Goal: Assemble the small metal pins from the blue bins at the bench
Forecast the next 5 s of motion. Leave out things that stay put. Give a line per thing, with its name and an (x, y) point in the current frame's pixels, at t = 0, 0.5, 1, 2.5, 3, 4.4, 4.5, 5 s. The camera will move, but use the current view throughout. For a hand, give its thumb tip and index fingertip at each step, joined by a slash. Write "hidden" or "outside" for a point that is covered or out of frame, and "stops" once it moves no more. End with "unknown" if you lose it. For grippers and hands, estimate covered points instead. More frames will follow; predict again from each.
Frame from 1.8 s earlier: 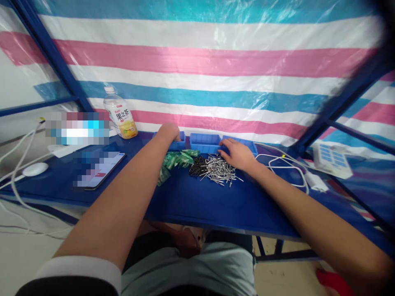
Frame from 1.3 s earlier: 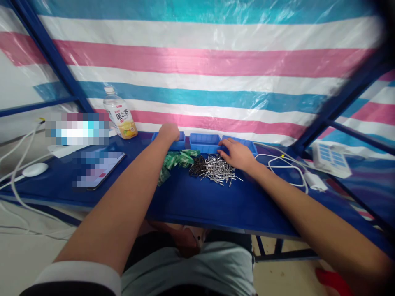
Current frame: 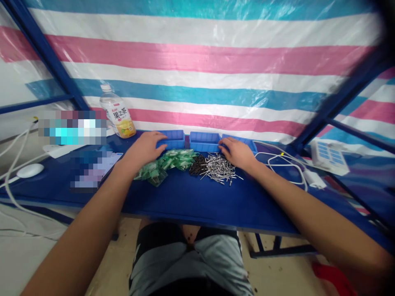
left hand: (169, 145)/(170, 137) (168, 146)/(174, 143) (161, 149)/(152, 138) (206, 138)/(209, 134) (205, 145)/(209, 142) (208, 152)/(217, 139) (209, 152)/(219, 142) (210, 147)/(216, 139)
right hand: (222, 147)/(219, 145) (221, 146)/(219, 146) (221, 148)/(218, 144) (200, 176)/(194, 171) (202, 170)/(198, 171) (214, 151)/(213, 150) (214, 150)/(215, 149) (216, 152)/(214, 142)

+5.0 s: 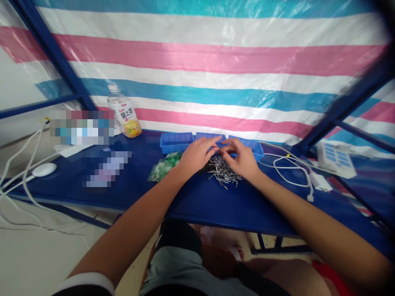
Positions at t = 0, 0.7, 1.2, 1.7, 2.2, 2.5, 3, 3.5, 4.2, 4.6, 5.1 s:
left hand: (217, 148)/(222, 141) (223, 150)/(228, 144) (217, 150)/(217, 149) (215, 154)/(220, 151) (218, 152)/(224, 146) (220, 150)/(226, 144) (211, 143)/(212, 137) (210, 147)/(212, 147) (215, 148)/(221, 144) (221, 152)/(222, 147) (219, 147)/(220, 145)
right hand: (223, 153)/(220, 144) (224, 150)/(220, 150) (224, 149)/(222, 145) (219, 154)/(221, 152) (224, 152)/(219, 150) (224, 151)/(220, 148) (223, 151)/(219, 149) (218, 160)/(213, 158) (223, 151)/(221, 144) (224, 147)/(225, 139) (223, 149)/(223, 143)

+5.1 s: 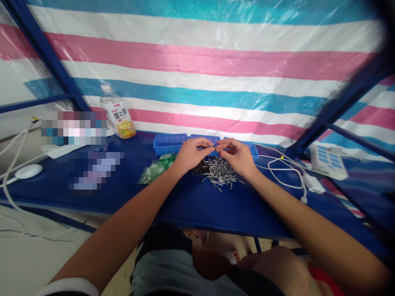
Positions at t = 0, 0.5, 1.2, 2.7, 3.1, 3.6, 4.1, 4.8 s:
small green plastic bag: hidden hidden hidden hidden (162, 183) (195, 156) (209, 151) (211, 152)
left hand: (213, 149)/(214, 147) (213, 150)/(215, 148) (214, 152)/(214, 151) (192, 146)/(195, 145) (152, 188)/(150, 175) (185, 155)/(189, 146) (207, 152)/(212, 144) (209, 153)/(214, 138)
right hand: (217, 151)/(218, 145) (214, 153)/(212, 153) (215, 155)/(211, 156) (228, 139)/(222, 151) (226, 141)/(220, 152) (212, 154)/(211, 147) (212, 156)/(214, 150) (211, 156)/(213, 149)

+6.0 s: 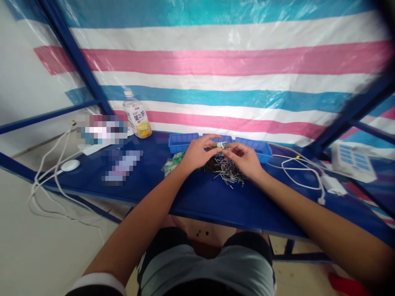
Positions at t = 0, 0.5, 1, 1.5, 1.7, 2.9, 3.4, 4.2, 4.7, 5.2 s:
small green plastic bag: hidden hidden hidden hidden hidden hidden (216, 149) (219, 147) (221, 147) (224, 146)
left hand: (221, 150)/(222, 139) (223, 153)/(226, 145) (219, 147)/(221, 143) (215, 146)/(219, 146) (212, 145)/(219, 144) (212, 148)/(213, 150) (218, 145)/(218, 145) (221, 151)/(220, 141) (221, 152)/(220, 140) (220, 149)/(219, 138)

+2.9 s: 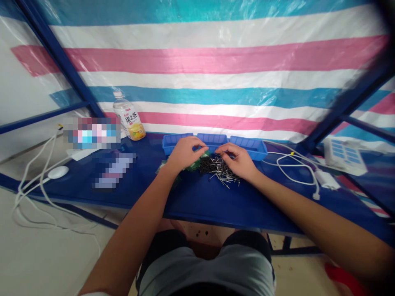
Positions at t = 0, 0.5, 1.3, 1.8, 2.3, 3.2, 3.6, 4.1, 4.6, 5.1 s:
small green plastic bag: hidden (210, 149) (214, 148) stops
left hand: (207, 149)/(208, 151) (212, 145)/(213, 145) (216, 151)/(215, 141) (215, 152)/(215, 140) (215, 149)/(213, 138) (215, 149)/(217, 142) (215, 148)/(216, 147) (214, 148)/(214, 144) (214, 150)/(217, 145) (214, 149)/(214, 142)
right hand: (222, 153)/(216, 154) (218, 153)/(218, 144) (219, 151)/(222, 145) (218, 153)/(220, 143) (220, 150)/(223, 145) (220, 149)/(221, 145) (218, 151)/(219, 147) (219, 150)/(221, 148) (222, 146)/(218, 148) (217, 153)/(220, 144)

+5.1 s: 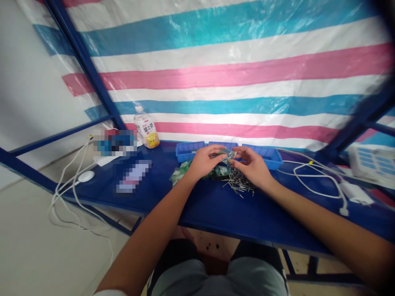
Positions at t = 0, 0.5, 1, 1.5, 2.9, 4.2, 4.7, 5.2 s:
small green plastic bag: (229, 155) (226, 153) (211, 143) hidden hidden hidden hidden hidden
small green plastic bag: (222, 171) (222, 171) (222, 171) (219, 171) (231, 156) (225, 156) hidden hidden
left hand: (226, 157)/(227, 150) (220, 157)/(226, 156) (209, 146)/(209, 144) (195, 151)/(198, 153) (227, 162)/(226, 154) (220, 156)/(224, 152) (197, 150)/(200, 151) (217, 156)/(220, 157)
right hand: (230, 161)/(233, 151) (233, 160)/(232, 158) (233, 159)/(229, 158) (225, 175)/(220, 171) (231, 162)/(233, 155) (232, 161)/(227, 158) (225, 175)/(220, 168) (225, 178)/(220, 176)

